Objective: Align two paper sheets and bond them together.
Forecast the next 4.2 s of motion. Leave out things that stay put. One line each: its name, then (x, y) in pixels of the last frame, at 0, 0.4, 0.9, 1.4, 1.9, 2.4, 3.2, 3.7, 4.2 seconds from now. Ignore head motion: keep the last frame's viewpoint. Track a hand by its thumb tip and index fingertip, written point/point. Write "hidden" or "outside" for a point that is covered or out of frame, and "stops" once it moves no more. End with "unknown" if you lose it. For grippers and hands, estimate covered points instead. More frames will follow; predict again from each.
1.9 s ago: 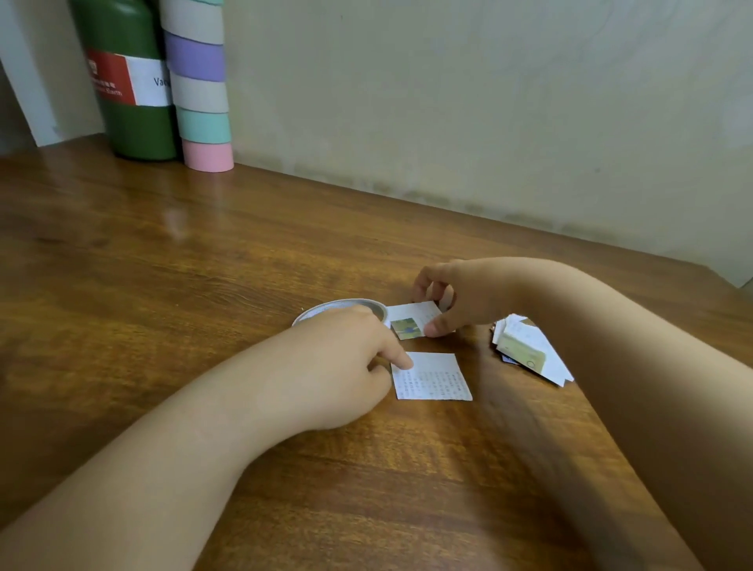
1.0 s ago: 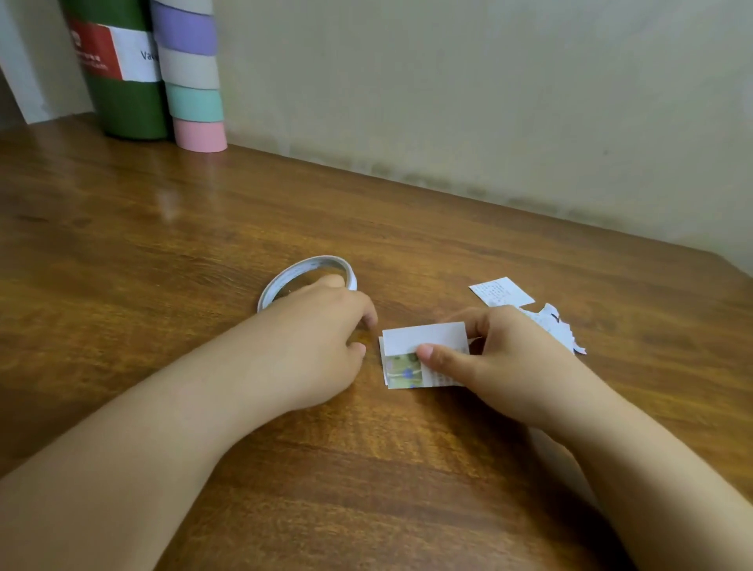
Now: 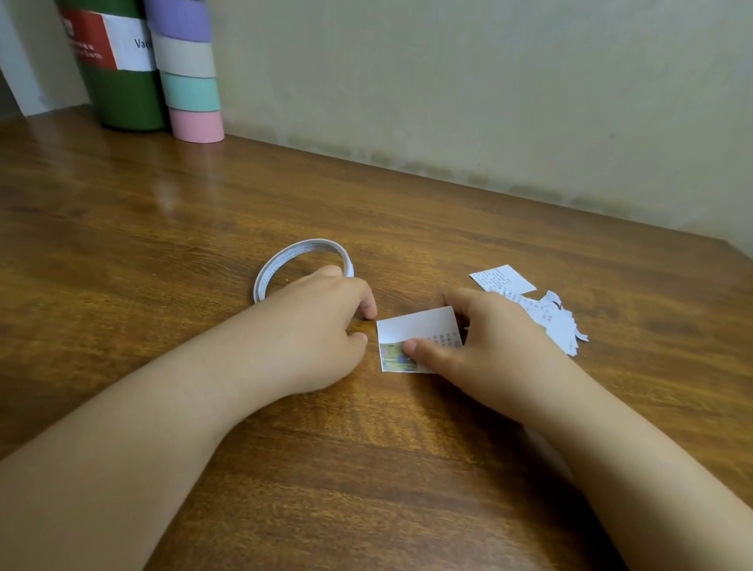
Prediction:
paper sheet with green picture: (419, 341) (418, 343) (418, 342) (422, 344) (418, 337) (423, 343) (466, 287) (452, 276) (457, 278)
thin white tape roll: (304, 274) (303, 274) (303, 274) (307, 278) (311, 279) (325, 275) (364, 261) (354, 255) (363, 260)
left hand: (375, 319)/(385, 302) (375, 319)/(386, 301) (395, 322)/(387, 300) (405, 345)/(392, 307) (405, 343)/(396, 314) (406, 349)/(386, 327) (434, 263)/(430, 286) (414, 258)/(415, 277) (421, 266)/(427, 277)
right hand: (401, 335)/(431, 338) (405, 331)/(436, 345) (403, 332)/(432, 343) (439, 321)/(459, 339) (429, 328)/(437, 344) (424, 323)/(438, 340) (471, 268)/(481, 292) (474, 255)/(495, 276) (485, 250)/(497, 272)

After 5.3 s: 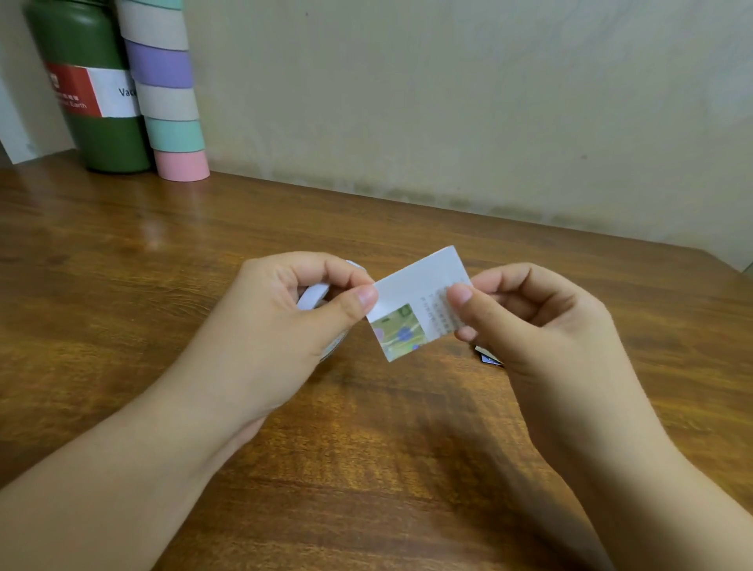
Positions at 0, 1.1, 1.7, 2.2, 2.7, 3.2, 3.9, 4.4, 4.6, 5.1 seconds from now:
paper sheet with green picture: (419, 303) (402, 329) (434, 313) hidden hidden hidden hidden hidden hidden hidden
white paper sheet with printed text: hidden hidden hidden (401, 300) (409, 298) (412, 296) (430, 327) (410, 363) (414, 405) (418, 414)
thin white tape roll: (325, 306) (335, 303) (337, 251) (330, 337) (324, 315) (318, 322) (338, 308) (340, 319) (322, 336) (312, 337)
left hand: (377, 290)/(382, 303) (398, 302)/(404, 307) (403, 333)/(436, 278) (395, 301)/(408, 293) (380, 280)/(379, 312) (383, 279)/(382, 287) (404, 306)/(392, 331) (387, 341)/(358, 364) (386, 387)/(360, 394) (395, 386)/(368, 393)
right hand: (451, 290)/(461, 304) (432, 300)/(461, 319) (464, 307)/(477, 285) (422, 305)/(430, 339) (437, 292)/(450, 350) (442, 297)/(448, 348) (407, 323)/(397, 335) (408, 344)/(430, 380) (409, 388)/(428, 399) (410, 372)/(429, 384)

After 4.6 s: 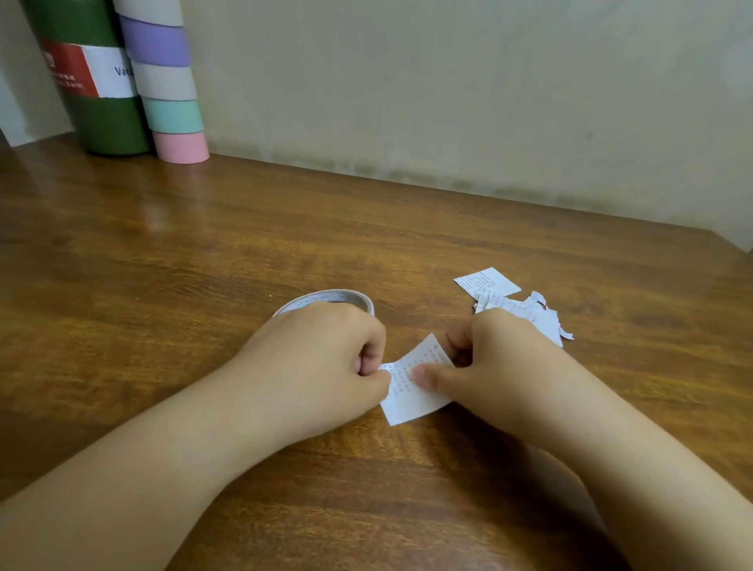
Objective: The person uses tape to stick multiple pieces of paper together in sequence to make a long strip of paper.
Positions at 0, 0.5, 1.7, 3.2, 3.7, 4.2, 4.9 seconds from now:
white paper sheet with printed text: (416, 379) (420, 388) (415, 391) (431, 356) (485, 336) stops
thin white tape roll: (325, 312) (315, 313) (315, 315) (356, 287) (382, 298) (403, 287) (411, 242)
left hand: (389, 361)/(363, 368) (397, 361)/(371, 368) (395, 367)/(369, 370) (416, 345)/(395, 352) (385, 278)/(409, 266) (395, 296)/(400, 304) (327, 271)/(338, 272)
right hand: (411, 363)/(430, 374) (413, 348)/(431, 359) (400, 369)/(420, 383) (436, 333)/(445, 342) (494, 315)/(511, 314) (462, 292)/(437, 267) (415, 257)/(415, 263)

